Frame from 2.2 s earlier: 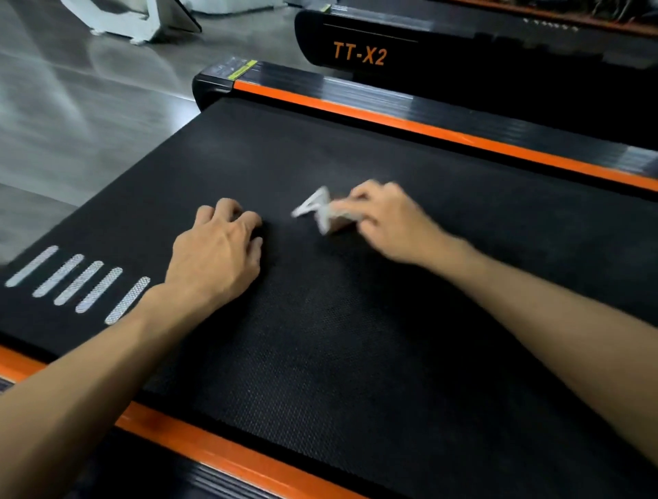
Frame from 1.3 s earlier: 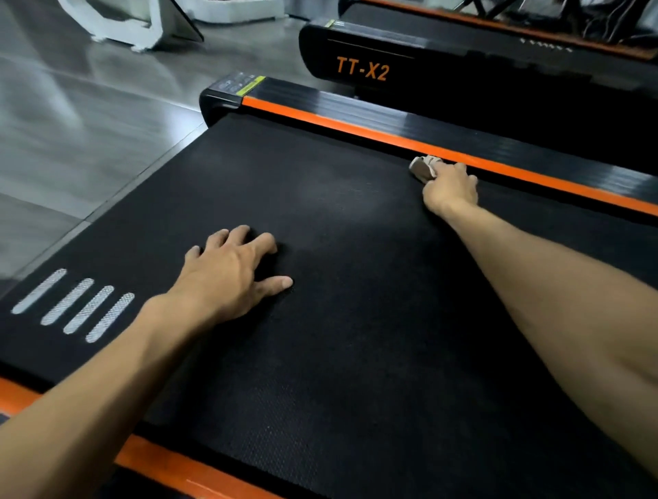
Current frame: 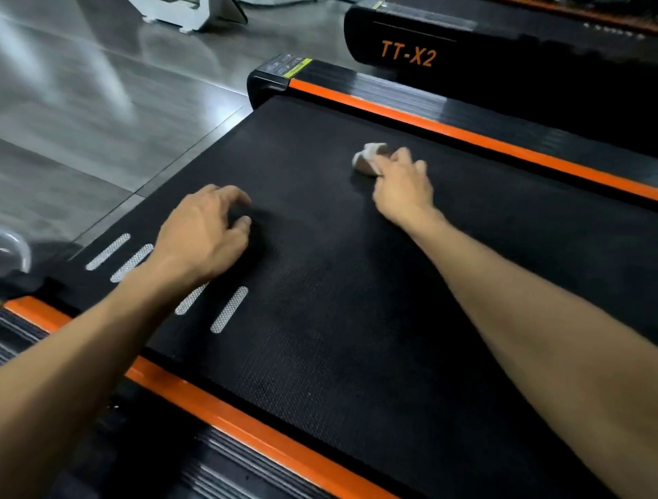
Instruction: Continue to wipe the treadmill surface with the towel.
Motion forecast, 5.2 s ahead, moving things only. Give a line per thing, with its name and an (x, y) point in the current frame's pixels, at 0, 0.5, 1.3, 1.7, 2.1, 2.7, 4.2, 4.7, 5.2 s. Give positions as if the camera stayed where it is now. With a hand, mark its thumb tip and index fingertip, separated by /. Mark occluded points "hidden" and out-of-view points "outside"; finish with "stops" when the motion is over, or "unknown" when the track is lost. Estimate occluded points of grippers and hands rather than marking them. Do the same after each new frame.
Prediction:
brown towel with white trim: (370, 159) (295, 228) (250, 226) (264, 206) (263, 196) (262, 183) (187, 301) (191, 285) (213, 259)
left hand: (245, 214)/(249, 199) (224, 218)/(231, 208) (188, 219)/(211, 201) (190, 219)/(209, 203) (224, 212)/(238, 197) (286, 238)/(287, 206) (221, 201)/(216, 168) (197, 206)/(193, 181) (194, 219)/(193, 194)
right hand: (386, 181)/(371, 158) (342, 235)/(315, 210) (261, 264)/(239, 234) (309, 221)/(287, 196) (259, 248)/(240, 237) (300, 192)/(270, 177) (233, 299)/(186, 278) (232, 310)/(186, 283) (248, 277)/(210, 249)

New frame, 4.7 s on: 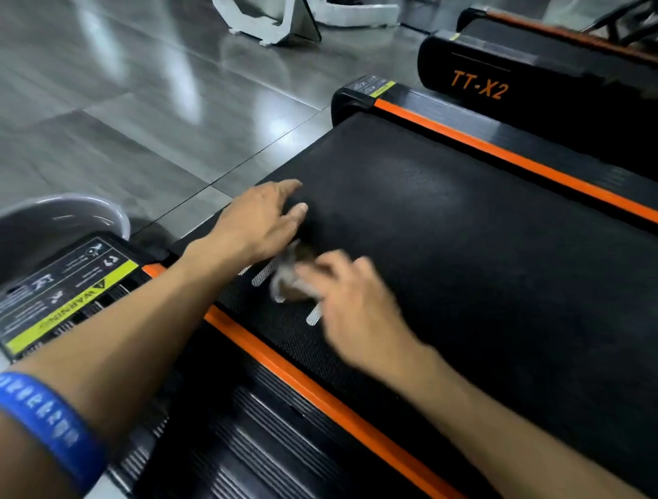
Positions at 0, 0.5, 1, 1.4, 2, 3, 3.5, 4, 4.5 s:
brown towel with white trim: (293, 276) (313, 255) (370, 364) (391, 253) (389, 258) (392, 262) (389, 262) (389, 255) (368, 244)
left hand: (305, 205)/(300, 182) (299, 216)/(296, 194) (284, 248)/(281, 227) (302, 263)/(299, 214) (312, 268)/(317, 189) (314, 260)/(320, 190) (311, 259)/(323, 192) (305, 269)/(324, 202) (306, 262)/(322, 194)
right hand: (325, 305)/(290, 273) (341, 277)/(311, 246) (418, 385)/(377, 346) (405, 287)/(399, 255) (391, 286)/(399, 262) (385, 291)/(399, 260) (384, 294)/(397, 260) (383, 282)/(397, 256) (399, 231)/(405, 205)

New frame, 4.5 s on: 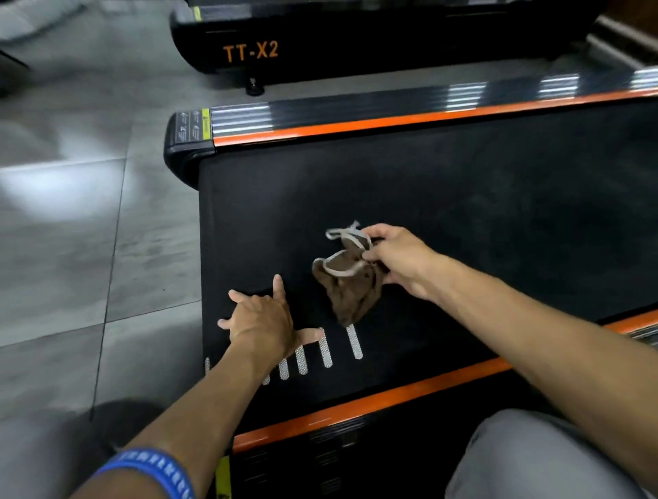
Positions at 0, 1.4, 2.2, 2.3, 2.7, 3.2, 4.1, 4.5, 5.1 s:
brown towel with white trim: (350, 279) (330, 250) (348, 170) (330, 155) (308, 150) (268, 151) (327, 191) (262, 161) (283, 176)
left hand: (323, 326)/(279, 267) (329, 266)/(326, 246) (347, 184)/(353, 158) (321, 165)/(323, 141) (294, 161)/(303, 139) (263, 160)/(270, 139) (313, 206)/(324, 181) (271, 177)/(272, 156) (286, 197)/(292, 176)
right hand: (362, 256)/(349, 235) (352, 236)/(354, 218) (338, 241)/(352, 230) (339, 241)/(352, 230) (338, 243)/(352, 230) (336, 244)/(351, 230) (331, 245)/(348, 222) stops

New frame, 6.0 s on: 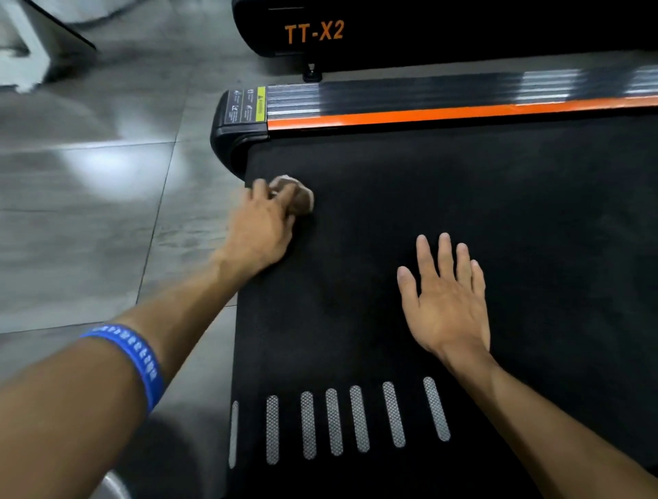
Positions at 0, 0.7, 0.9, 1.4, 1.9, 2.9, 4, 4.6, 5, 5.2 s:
brown towel with white trim: (292, 196) (308, 192) (335, 274) (278, 328) (268, 389) (248, 276) (248, 189) (232, 193) (240, 162) (232, 243)
left hand: (288, 215)/(289, 183) (306, 216)/(310, 181) (321, 307)/(339, 264) (268, 395)/(251, 296) (254, 422)/(245, 343) (164, 371)/(171, 353) (304, 352)/(237, 278) (304, 352)/(237, 275) (302, 352)/(237, 278) (301, 351)/(244, 283)
right hand: (407, 269)/(427, 236) (408, 269)/(428, 236) (405, 273)/(424, 240) (301, 344)/(271, 312) (280, 438)/(261, 398) (249, 294)/(244, 282) (260, 193)/(253, 188) (240, 203)/(222, 199) (257, 169)/(237, 167) (248, 242)/(225, 232)

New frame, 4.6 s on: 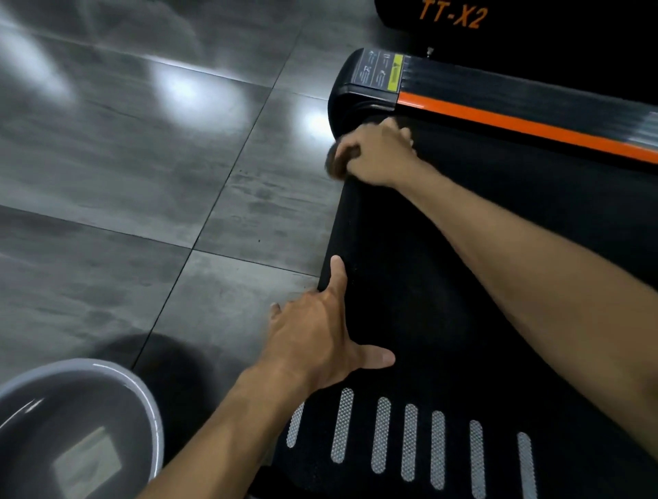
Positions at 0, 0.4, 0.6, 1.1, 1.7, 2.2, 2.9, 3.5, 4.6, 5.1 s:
brown towel with white trim: (342, 157) (361, 128) (337, 209) (309, 312) (395, 450) outside outside (303, 407) (328, 216) (354, 141)
left hand: (396, 354)/(338, 246) (392, 353)/(336, 249) (391, 352)/(341, 257) (245, 320)/(241, 314) (348, 371)/(352, 348) (508, 452)/(510, 379) (453, 453)/(482, 403) (282, 396)/(304, 349) (338, 222)/(343, 198) (353, 156)/(368, 155)
right hand: (348, 171)/(329, 160) (377, 140)/(356, 132) (356, 215)/(335, 197) (317, 360)/(295, 342) outside/(385, 491) outside outside (317, 436)/(311, 402) (361, 267)/(370, 239) (360, 269)/(370, 239)

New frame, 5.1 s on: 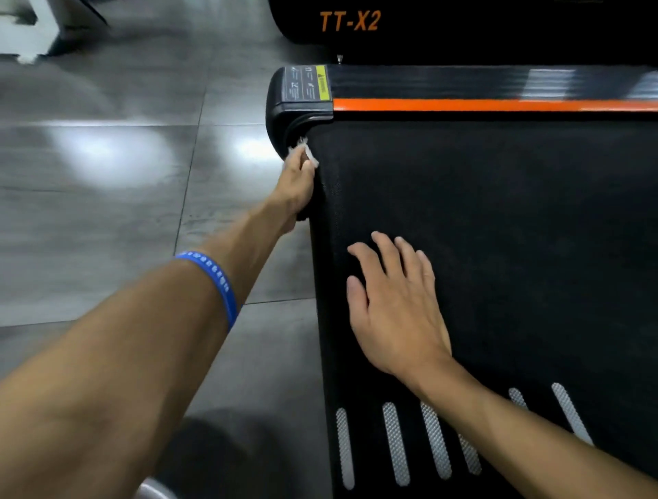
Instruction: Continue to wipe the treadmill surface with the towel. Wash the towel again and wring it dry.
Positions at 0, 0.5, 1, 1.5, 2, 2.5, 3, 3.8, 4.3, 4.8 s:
brown towel with white trim: (304, 156) (300, 381) outside outside stops
round gray plastic basin: (152, 491) (152, 491) (152, 491) outside outside outside outside outside outside outside
left hand: (310, 170)/(323, 166) (286, 402)/(301, 367) outside outside outside outside outside outside outside outside
right hand: (356, 279)/(355, 246) (356, 282)/(359, 252) outside outside/(177, 495) outside outside outside outside outside outside

